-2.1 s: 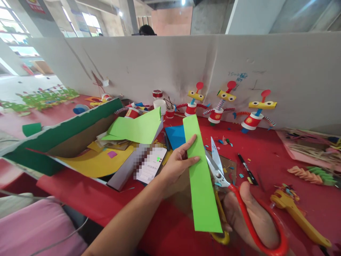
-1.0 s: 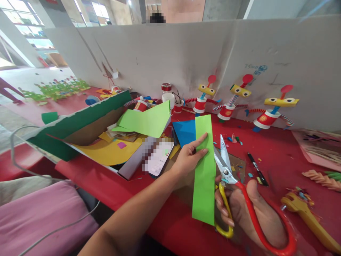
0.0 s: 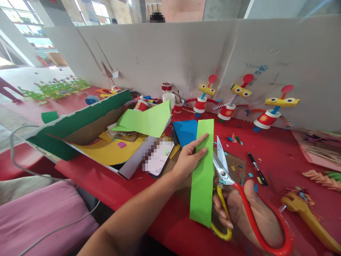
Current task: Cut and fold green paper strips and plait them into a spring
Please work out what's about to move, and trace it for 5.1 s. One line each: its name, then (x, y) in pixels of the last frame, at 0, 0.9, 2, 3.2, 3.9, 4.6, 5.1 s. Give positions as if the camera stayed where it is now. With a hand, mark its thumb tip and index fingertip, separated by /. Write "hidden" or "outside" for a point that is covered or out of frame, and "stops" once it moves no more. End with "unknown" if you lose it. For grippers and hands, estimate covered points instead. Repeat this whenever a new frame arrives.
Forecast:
left hand: (211, 150)/(207, 134) (210, 147)/(206, 135) (151, 181)/(147, 166) (156, 182)/(153, 165) (155, 182)/(153, 166) (141, 187)/(134, 207) (167, 189)/(165, 191)

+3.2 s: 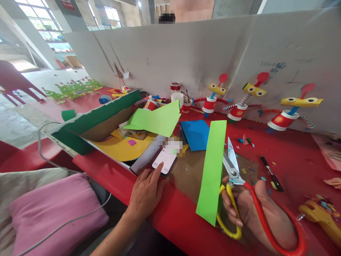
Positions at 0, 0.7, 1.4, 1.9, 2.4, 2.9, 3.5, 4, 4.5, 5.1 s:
left hand: (165, 180)/(163, 163) (164, 180)/(162, 164) (151, 184)/(145, 202) (176, 187)/(175, 189) (177, 180)/(174, 175) (176, 175)/(173, 168) (180, 176)/(176, 163) (175, 176)/(177, 177) (213, 133)/(220, 141) (215, 144)/(214, 145)
right hand: (256, 180)/(225, 183) (257, 180)/(228, 183) (257, 181)/(226, 183) (259, 181)/(229, 184) (259, 181)/(228, 183) (262, 181)/(226, 184) (263, 181)/(226, 183) (262, 180)/(228, 184) (260, 178)/(230, 181) (249, 178)/(221, 178)

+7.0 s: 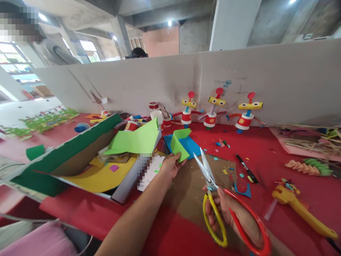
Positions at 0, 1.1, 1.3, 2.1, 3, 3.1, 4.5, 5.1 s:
red and yellow handled scissors: (213, 186) (212, 185) (212, 185) (214, 183) (214, 184) (214, 182) (217, 177) (207, 148)
long green paper strip: (180, 144) (184, 147) (184, 148) (193, 155) (191, 159) (194, 162) (176, 150) (178, 149)
long green paper strip: hidden hidden hidden hidden hidden hidden (168, 138) (175, 149)
left hand: (181, 153)/(180, 151) (192, 157)/(188, 153) (190, 157)/(186, 152) (198, 163)/(196, 156) (191, 156)/(192, 155) (194, 158)/(194, 158) (169, 158)/(170, 143) (177, 148)/(177, 143)
right hand: (218, 188)/(206, 186) (222, 181)/(203, 188) (223, 180)/(204, 190) (225, 178)/(206, 183) (226, 178)/(203, 185) (225, 177)/(203, 185) (217, 181)/(209, 177) (209, 149)/(206, 144)

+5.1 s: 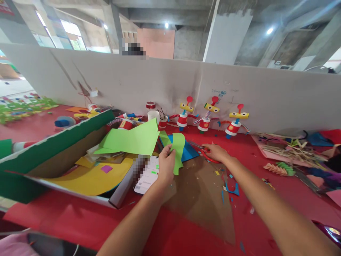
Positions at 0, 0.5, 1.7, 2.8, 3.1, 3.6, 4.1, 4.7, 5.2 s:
long green paper strip: (178, 150) (205, 164) (211, 173) (200, 178) (200, 180) (199, 182) (199, 183) (198, 190) (199, 198)
left hand: (177, 150)/(177, 145) (200, 167)/(203, 164) (201, 191)/(208, 184) (162, 193)/(158, 174) (160, 196)/(163, 190) (164, 194)/(160, 175) (160, 190)/(153, 172) (162, 193)/(155, 172) (153, 189)/(150, 173)
right hand: (204, 152)/(201, 147) (208, 146)/(205, 141) (217, 180)/(208, 173) (215, 186)/(203, 180) (216, 187)/(203, 182) (216, 190)/(203, 184) (217, 190)/(203, 185) (216, 200)/(202, 193) (218, 208)/(204, 201)

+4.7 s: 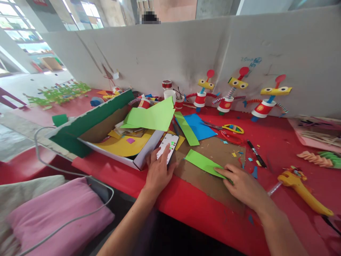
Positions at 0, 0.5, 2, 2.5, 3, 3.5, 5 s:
long green paper strip: (209, 166) (210, 172) (204, 176) (207, 177) (220, 185) (205, 184) (208, 174)
left hand: (175, 163)/(169, 145) (167, 158)/(165, 145) (191, 178)/(200, 176) (176, 167)/(180, 158) (185, 176)/(195, 171) (191, 187)/(200, 184) (211, 179)/(208, 179)
right hand: (227, 177)/(214, 168) (229, 183)/(215, 175) (243, 194)/(231, 186) (223, 184)/(215, 172) (235, 174)/(228, 164) (239, 204)/(224, 194) (243, 191)/(245, 196)

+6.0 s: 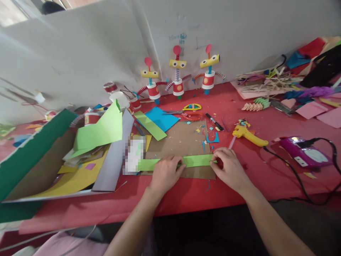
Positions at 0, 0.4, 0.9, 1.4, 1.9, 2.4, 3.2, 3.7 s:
long green paper strip: (181, 161) (181, 161) (181, 162) (183, 164) (185, 164) (189, 165) (186, 165) (185, 166)
left hand: (182, 165)/(181, 164) (183, 165)/(186, 156) (181, 169)/(199, 162) (181, 169)/(185, 165) (160, 168)/(158, 170) (156, 171)/(157, 173) (148, 175)/(151, 176) (146, 178)/(148, 179)
right hand: (214, 161)/(215, 163) (214, 163)/(210, 161) (216, 174)/(211, 163) (194, 189)/(192, 168) (194, 188)/(192, 168) (203, 186)/(199, 168) stops

